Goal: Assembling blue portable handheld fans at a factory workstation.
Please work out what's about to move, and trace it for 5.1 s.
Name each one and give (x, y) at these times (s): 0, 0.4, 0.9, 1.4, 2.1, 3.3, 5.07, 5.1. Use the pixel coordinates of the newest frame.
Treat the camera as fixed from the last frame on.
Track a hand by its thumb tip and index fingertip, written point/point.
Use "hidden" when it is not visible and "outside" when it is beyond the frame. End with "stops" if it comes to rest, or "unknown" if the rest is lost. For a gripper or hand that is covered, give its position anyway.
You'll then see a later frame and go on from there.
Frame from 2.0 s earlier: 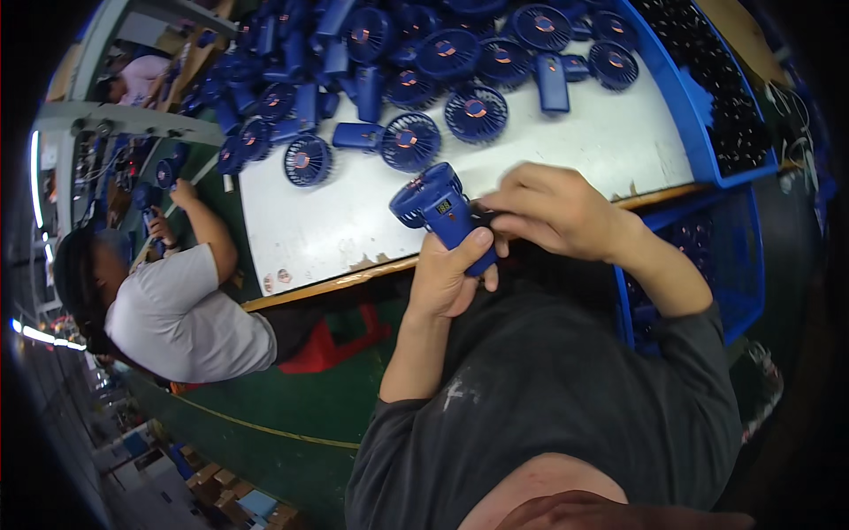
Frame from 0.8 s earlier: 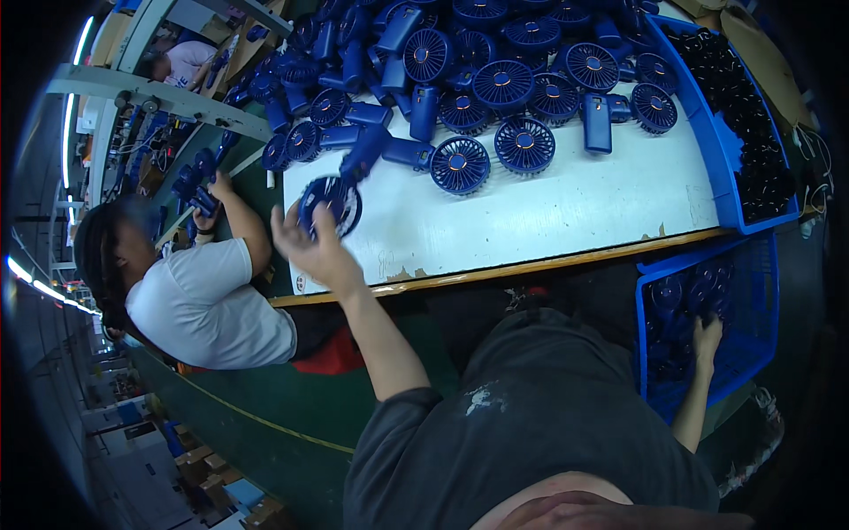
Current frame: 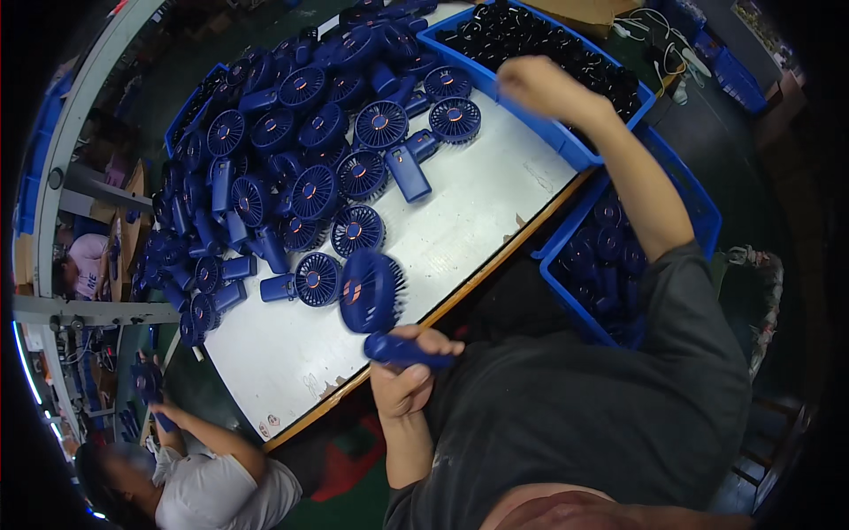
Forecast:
blue handheld fan: (383, 315) (366, 336) (343, 333) (356, 333) (619, 216) hidden hidden hidden
blue handheld fan: (305, 282) (305, 282) (305, 282) (305, 282) (308, 281) (378, 306) (612, 200) (620, 197)
small black plastic cap: hidden hidden (410, 308) (376, 315) hidden hidden hidden hidden
left hand: (423, 378)/(413, 332) (443, 360)/(438, 345) (419, 320)/(402, 307) (359, 334)/(401, 306) (295, 304)/(288, 271) (402, 346)/(410, 274) (299, 325)/(255, 323) (289, 334)/(252, 334)
right hand: (510, 89)/(502, 82) (568, 67)/(566, 61) (429, 316)/(418, 298) (403, 338)/(364, 324) (619, 236)/(631, 221) (571, 97)/(565, 89) (596, 233)/(590, 217) (605, 223)/(604, 214)

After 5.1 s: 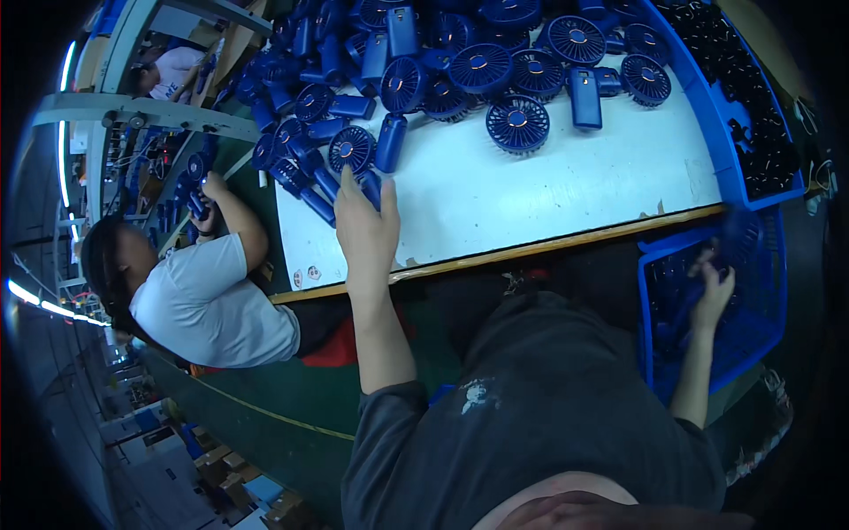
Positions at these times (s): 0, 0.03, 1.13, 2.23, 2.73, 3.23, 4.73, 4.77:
blue handheld fan: (361, 164) (357, 166) (534, 231) (502, 205) (490, 218) (496, 214) hidden hidden
blue handheld fan: (302, 189) (302, 189) (302, 189) (302, 189) (302, 189) (302, 189) (508, 227) (507, 230)
small black plastic cap: hidden hidden hidden (674, 131) (535, 217) hidden hidden hidden
left hand: (403, 184)/(354, 163) (386, 189)/(342, 174) (478, 200)/(547, 196) (561, 239)/(555, 211) (544, 246)/(542, 230) (510, 224)/(537, 213) (478, 227)/(479, 195) (478, 222)/(483, 194)
right hand: (707, 267)/(708, 249) (715, 263)/(717, 254) (522, 287)/(532, 258) (687, 141)/(680, 133) (551, 239)/(544, 215) (522, 268)/(522, 206) (527, 285)/(520, 252) (529, 286)/(524, 254)

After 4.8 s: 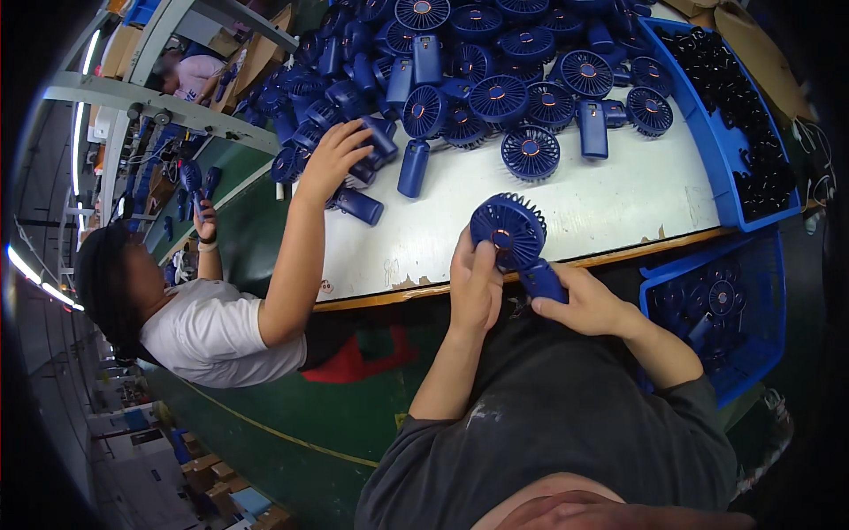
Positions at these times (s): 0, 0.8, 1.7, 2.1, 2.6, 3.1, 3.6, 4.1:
blue handheld fan: (520, 248) (500, 240) (516, 241) (608, 226) (723, 297) hidden hidden hidden
blue handheld fan: (421, 135) (421, 135) (421, 135) (421, 135) (423, 132) (544, 237) (544, 205) (504, 213)
left hand: (491, 244)/(495, 219) (541, 294)/(539, 271) (513, 239)/(555, 240) (587, 242)/(535, 165) (437, 152)/(401, 123) (517, 209)/(531, 200) (572, 269)/(572, 238) (551, 261)/(547, 240)
right hand: (536, 306)/(532, 276) (752, 152)/(749, 143) (543, 255)/(525, 227) (590, 280)/(596, 243) (715, 309)/(729, 305) (544, 294)/(554, 262) (726, 117)/(725, 110) (727, 102)/(725, 95)

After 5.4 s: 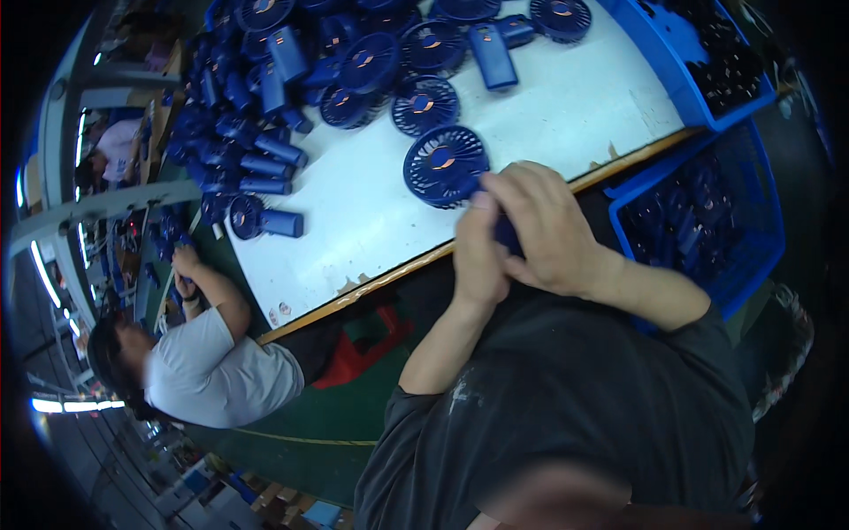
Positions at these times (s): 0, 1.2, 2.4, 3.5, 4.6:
blue handheld fan: (261, 219) (365, 244) (429, 197) (702, 187) hidden
blue handheld fan: hidden (235, 185) (235, 185) hidden (439, 199)
left hand: (482, 202)/(503, 187) (366, 256)/(354, 230) (490, 231)/(480, 207) (300, 166)/(264, 164) (445, 248)/(481, 189)
right hand: (502, 240)/(495, 176) (556, 248)/(546, 210) (555, 173)/(527, 132) (652, 214)/(659, 180) (526, 163)/(521, 146)

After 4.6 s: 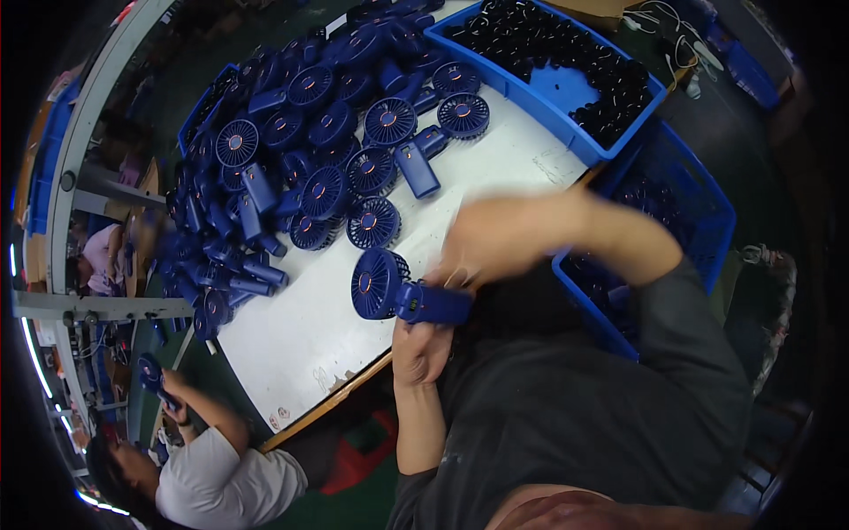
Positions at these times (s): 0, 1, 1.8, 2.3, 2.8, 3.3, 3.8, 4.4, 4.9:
blue handheld fan: (399, 291) (366, 299) (389, 301) (642, 196) hidden hidden hidden hidden hidden
blue handheld fan: hidden hidden (233, 283) (240, 279) (300, 314) (394, 286) (361, 298) (380, 306) (384, 306)
small black plastic cap: hidden hidden hidden hidden hidden hidden (550, 70) (407, 296) (397, 298)
left hand: (407, 326)/(430, 276) (433, 289)/(417, 278) (381, 302)/(407, 275) (243, 275)/(228, 293) (329, 299)/(319, 294) (389, 311)/(428, 264) (439, 311)/(428, 292) (427, 315)/(445, 294) (440, 313)/(449, 300)
right hand: (460, 247)/(456, 235) (452, 243)/(440, 234) (420, 329)/(386, 293) (640, 216)/(648, 197) (556, 259)/(550, 238) (440, 297)/(448, 275) (555, 89)/(550, 71) (426, 301)/(419, 290) (423, 301)/(406, 289)

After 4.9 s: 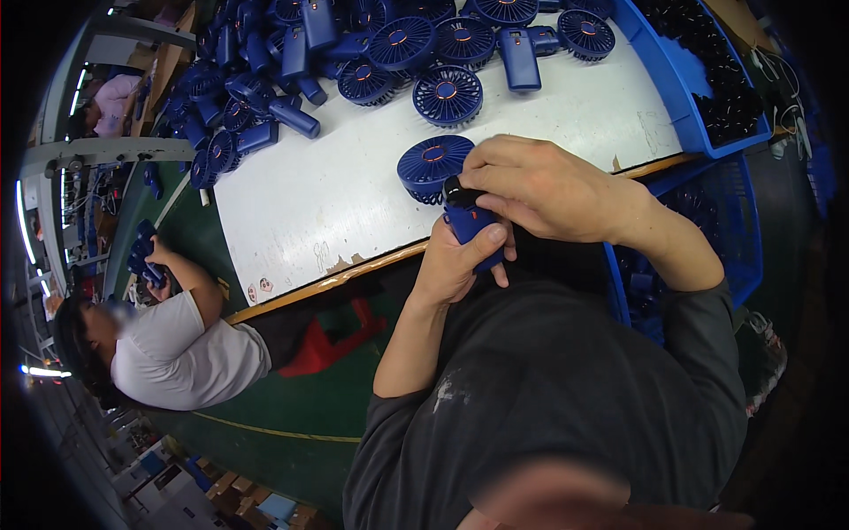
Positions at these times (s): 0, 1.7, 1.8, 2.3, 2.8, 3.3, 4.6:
blue handheld fan: (273, 105) (455, 186) (449, 187) (436, 179) (436, 170) (416, 169) (704, 204)
left hand: (500, 225)/(507, 213) (428, 172)/(423, 148) (406, 162)/(416, 145) (494, 243)/(493, 210) (500, 211)/(493, 190) (493, 180)/(476, 163) (272, 134)/(252, 132)
right hand: (489, 205)/(473, 184) (481, 245)/(483, 211) (476, 247)/(479, 214) (689, 46)/(687, 40) (695, 53)/(691, 47) (495, 148)/(493, 129) (675, 220)/(688, 205)

